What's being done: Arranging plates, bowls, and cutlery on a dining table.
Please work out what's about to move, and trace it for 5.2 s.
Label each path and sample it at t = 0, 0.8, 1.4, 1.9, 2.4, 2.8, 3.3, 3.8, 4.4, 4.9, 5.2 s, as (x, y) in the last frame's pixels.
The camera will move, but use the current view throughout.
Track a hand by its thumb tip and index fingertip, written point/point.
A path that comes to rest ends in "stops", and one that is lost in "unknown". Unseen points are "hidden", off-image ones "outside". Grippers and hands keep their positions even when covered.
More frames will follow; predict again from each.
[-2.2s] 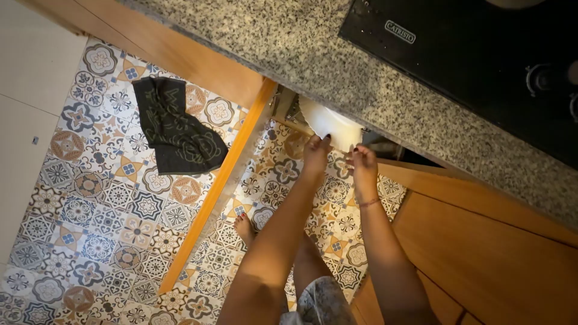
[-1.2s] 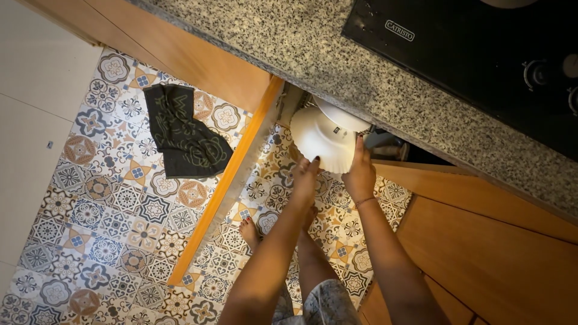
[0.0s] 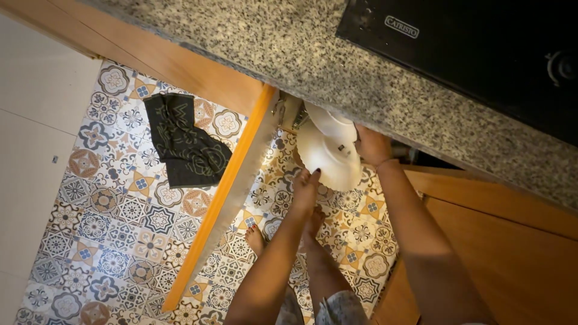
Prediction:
white scalloped bowl: (329, 156) (332, 156) (327, 155) (322, 216) outside outside outside outside outside outside outside
plain white plate: (331, 122) hidden hidden hidden (342, 164) stops
left hand: (318, 171)/(314, 179) (319, 170)/(322, 164) (313, 170)/(315, 162) (313, 234)/(315, 228) outside outside outside outside outside outside outside
right hand: (358, 138)/(354, 113) (399, 119)/(401, 109) (392, 119)/(400, 108) (355, 228)/(354, 206) outside/(328, 313) outside outside outside outside outside outside

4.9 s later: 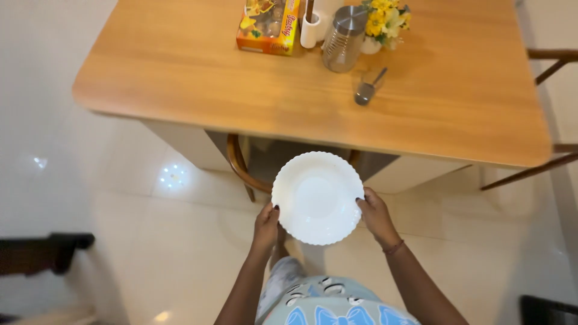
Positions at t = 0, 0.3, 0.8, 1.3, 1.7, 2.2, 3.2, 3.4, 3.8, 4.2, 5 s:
white scalloped bowl: (318, 198) (313, 139) (318, 112) (316, 98) (316, 100) (317, 86) hidden hidden hidden hidden hidden
left hand: (277, 208)/(284, 202) (278, 140)/(280, 136) (287, 114)/(290, 110) (288, 111)/(289, 106) (288, 111)/(288, 108) (295, 105)/(291, 92) (477, 303)/(482, 300) outside outside outside outside
right hand: (357, 200)/(352, 194) (344, 148)/(342, 144) (346, 124)/(346, 125) (333, 81)/(340, 69) (342, 74)/(341, 74) (349, 107)/(347, 102) outside/(466, 307) outside outside outside outside

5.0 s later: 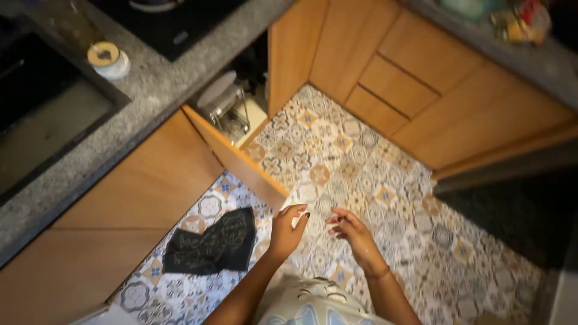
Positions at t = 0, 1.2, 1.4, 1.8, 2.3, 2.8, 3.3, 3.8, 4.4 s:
plain white plate: (217, 89) hidden hidden hidden (260, 117) (287, 140) (291, 160) (290, 157) (270, 127)
wooden cabinet door: (238, 161) (238, 161) (238, 161) (238, 161) (238, 161) (238, 161) (255, 117) (265, 115) (239, 116)
left hand: (307, 214)/(306, 208) (345, 107)/(352, 117) (300, 108)/(296, 120) (293, 115)/(285, 127) (289, 124)/(279, 132) (303, 150)/(300, 155) (311, 177)/(305, 182) (305, 174)/(300, 177) (276, 144)/(273, 144)
right hand: (342, 222)/(334, 211) (337, 125)/(343, 128) (286, 118)/(287, 123) (275, 123)/(275, 129) (266, 111)/(267, 113) (280, 122)/(278, 129) (295, 153)/(282, 158) (301, 133)/(294, 135) (267, 96)/(272, 93)

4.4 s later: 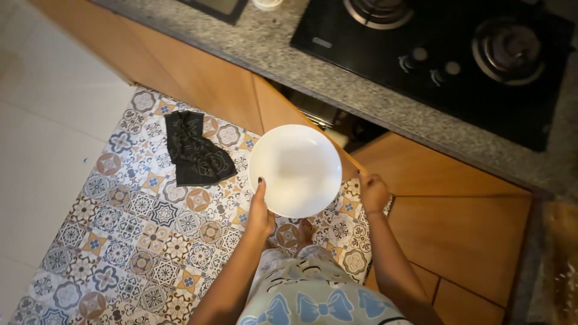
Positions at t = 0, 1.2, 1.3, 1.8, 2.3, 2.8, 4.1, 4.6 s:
plain white plate: (295, 172) (232, 205) (223, 220) (118, 243) outside outside outside outside
wooden cabinet door: (294, 117) (340, 179) stops
left hand: (262, 180)/(272, 176) (204, 236)/(214, 222) (193, 249)/(205, 233) (80, 291)/(101, 268) outside outside outside outside
right hand: (361, 172)/(367, 179) (302, 164)/(300, 164) (267, 172)/(261, 180) (147, 200)/(140, 197) outside outside outside outside

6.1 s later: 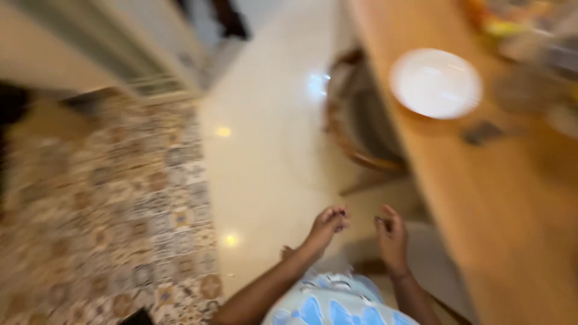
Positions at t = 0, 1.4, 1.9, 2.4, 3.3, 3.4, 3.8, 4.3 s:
left hand: (338, 214)/(343, 208) (74, 313)/(79, 306) outside outside outside outside outside outside
right hand: (376, 221)/(382, 208) (37, 286)/(29, 293) outside outside outside outside outside outside

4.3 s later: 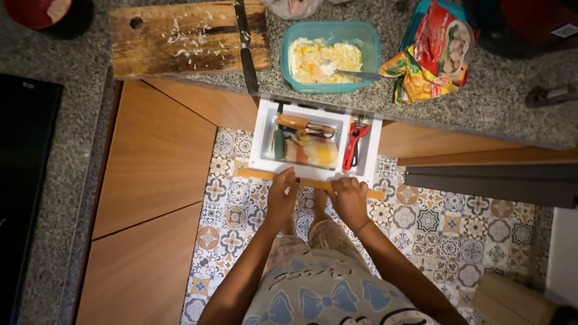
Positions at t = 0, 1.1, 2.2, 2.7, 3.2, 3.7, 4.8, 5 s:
metal spoon: hidden (300, 107) (266, 164) (266, 164) (269, 164) (269, 159) (270, 153) (265, 155)
metal spoon: hidden hidden (283, 111) (283, 111) (296, 102) (293, 97) (259, 142) (255, 144)
left hand: (297, 181)/(292, 168) (293, 184)/(288, 170) (280, 178)/(285, 179) (280, 178)/(287, 175) (284, 181)/(289, 177) (283, 176)/(289, 173) (284, 167)/(292, 165) (276, 165)/(282, 160)
right hand: (328, 188)/(331, 182) (282, 137)/(297, 142) (297, 148)/(292, 143) (292, 133)/(294, 117) (296, 112)/(301, 105) (288, 117)/(294, 110) (299, 192)/(288, 182) (304, 195)/(300, 185)

